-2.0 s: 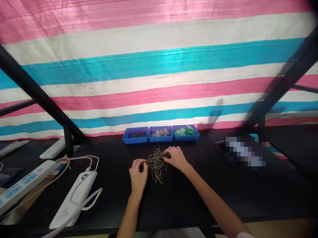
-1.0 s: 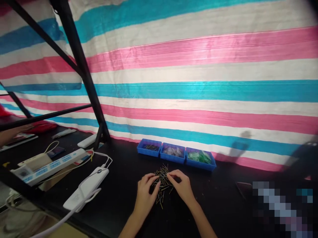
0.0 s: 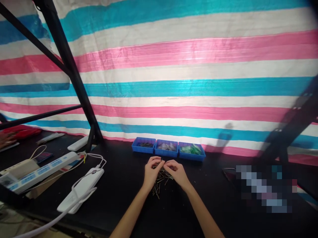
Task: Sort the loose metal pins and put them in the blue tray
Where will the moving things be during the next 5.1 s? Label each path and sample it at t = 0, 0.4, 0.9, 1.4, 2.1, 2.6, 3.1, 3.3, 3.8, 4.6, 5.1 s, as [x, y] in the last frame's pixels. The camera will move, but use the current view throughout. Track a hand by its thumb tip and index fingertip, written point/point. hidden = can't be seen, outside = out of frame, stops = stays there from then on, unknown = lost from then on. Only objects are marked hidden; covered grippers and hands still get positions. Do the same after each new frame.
thin metal pin: [163, 163] [151, 146] hidden hidden hidden hidden hidden hidden hidden hidden hidden
thin metal pin: hidden hidden hidden hidden [165, 164] [164, 164] [164, 164] [163, 165] [165, 166] [159, 163] [147, 143]
left hand: [163, 162]/[164, 162] [154, 146]/[154, 146] [152, 157]/[153, 156] [155, 162]/[154, 169] [164, 167]/[165, 164] [164, 166]/[165, 165] [163, 166]/[164, 164] [163, 166]/[163, 165] [165, 169]/[165, 168] [159, 162]/[158, 162] [150, 144]/[146, 137]
right hand: [165, 166]/[164, 167] [165, 165]/[164, 162] [168, 178]/[169, 168] [167, 175]/[167, 174] [167, 164]/[165, 163] [165, 165]/[164, 165] [164, 166]/[160, 167] [164, 167]/[161, 171] [167, 164]/[165, 165] [163, 170]/[162, 171] [171, 169]/[170, 168]

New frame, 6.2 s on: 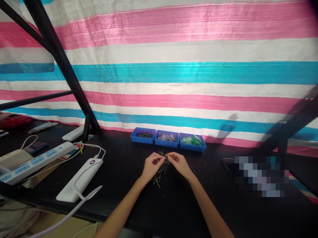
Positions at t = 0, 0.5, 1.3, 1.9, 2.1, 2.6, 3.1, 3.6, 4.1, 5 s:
thin metal pin: [165, 156] [165, 159] [163, 157] [146, 135] hidden hidden hidden hidden hidden hidden
left hand: [164, 159]/[165, 160] [165, 162]/[165, 160] [161, 157]/[161, 156] [148, 132]/[144, 129] [149, 139]/[146, 133] [159, 155]/[160, 153] [156, 150]/[157, 150] [166, 159]/[165, 157] stops
right hand: [168, 157]/[165, 157] [166, 158]/[165, 157] [166, 158]/[164, 159] [168, 158]/[166, 157] [168, 161]/[167, 157] [167, 163]/[166, 160] [167, 161]/[166, 160] [167, 156]/[166, 153] stops

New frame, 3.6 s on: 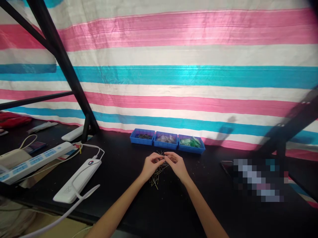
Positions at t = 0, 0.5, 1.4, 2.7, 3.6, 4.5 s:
thin metal pin: [164, 157] [164, 156] [164, 157] [158, 156] hidden hidden
left hand: [165, 160]/[164, 158] [164, 159]/[164, 158] [163, 159]/[163, 159] [157, 157]/[156, 157] [158, 160]/[160, 158] [160, 160]/[163, 159]
right hand: [166, 157]/[164, 154] [166, 157]/[164, 154] [166, 156]/[165, 156] [166, 157]/[165, 156] [163, 173]/[164, 162] [165, 161]/[166, 164]

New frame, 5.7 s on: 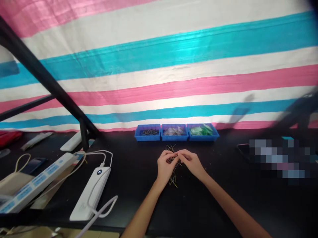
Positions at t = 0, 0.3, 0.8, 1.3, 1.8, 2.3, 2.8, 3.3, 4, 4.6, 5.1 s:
thin metal pin: [177, 155] [176, 154] [178, 155] [179, 155] [155, 133] hidden hidden hidden hidden hidden hidden
left hand: [179, 157]/[178, 156] [175, 154]/[174, 154] [177, 155]/[176, 155] [179, 158]/[179, 157] [156, 133]/[154, 131] [161, 147]/[162, 148] [168, 154]/[169, 155] [167, 153]/[168, 152] [177, 161]/[176, 155] [181, 164]/[180, 163] [175, 158]/[175, 157]
right hand: [179, 155]/[175, 155] [179, 156]/[176, 157] [181, 157]/[178, 157] [182, 154]/[180, 155] [183, 155]/[181, 152] [178, 169]/[177, 152] [177, 165]/[175, 155] [178, 162]/[176, 160] [180, 155]/[179, 158] [178, 158]/[177, 160] [181, 156]/[178, 154]

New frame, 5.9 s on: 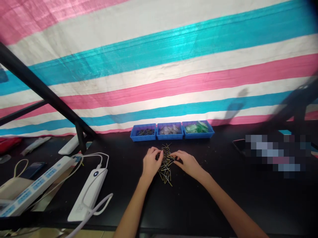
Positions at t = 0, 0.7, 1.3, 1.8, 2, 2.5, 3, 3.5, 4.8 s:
thin metal pin: hidden hidden [171, 156] [171, 155] [170, 156] [169, 156] [154, 139] [147, 132] hidden
left hand: [162, 152]/[163, 154] [165, 154]/[166, 155] [171, 159]/[172, 158] [169, 156]/[168, 155] [168, 155]/[167, 156] [169, 156]/[168, 156] [154, 141]/[152, 139] [150, 132]/[144, 127] [170, 155]/[170, 155]
right hand: [176, 162]/[170, 157] [177, 158]/[177, 159] [174, 157]/[172, 157] [174, 156]/[173, 156] [172, 159]/[171, 159] [172, 159]/[171, 159] [174, 158]/[170, 158] [175, 159]/[172, 158] [171, 159]/[169, 158]

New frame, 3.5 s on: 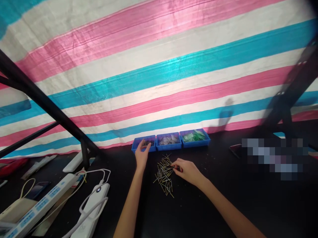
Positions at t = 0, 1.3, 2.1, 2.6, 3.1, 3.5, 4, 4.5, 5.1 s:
thin metal pin: hidden [170, 164] [170, 163] [171, 164] [154, 153] [147, 142] hidden hidden hidden
left hand: [150, 144]/[144, 139] [169, 165]/[170, 165] [171, 167]/[170, 166] [171, 169]/[170, 167] [155, 155]/[153, 153] [148, 142]/[144, 139] [158, 159]/[158, 160] [164, 161]/[165, 165] [164, 161]/[166, 163]
right hand: [175, 169]/[172, 168] [171, 168]/[169, 168] [172, 163]/[170, 162] [172, 162]/[170, 161] [172, 164]/[171, 164] [174, 162]/[172, 162] [170, 191]/[166, 164] [172, 175]/[169, 170] [171, 168]/[170, 166]

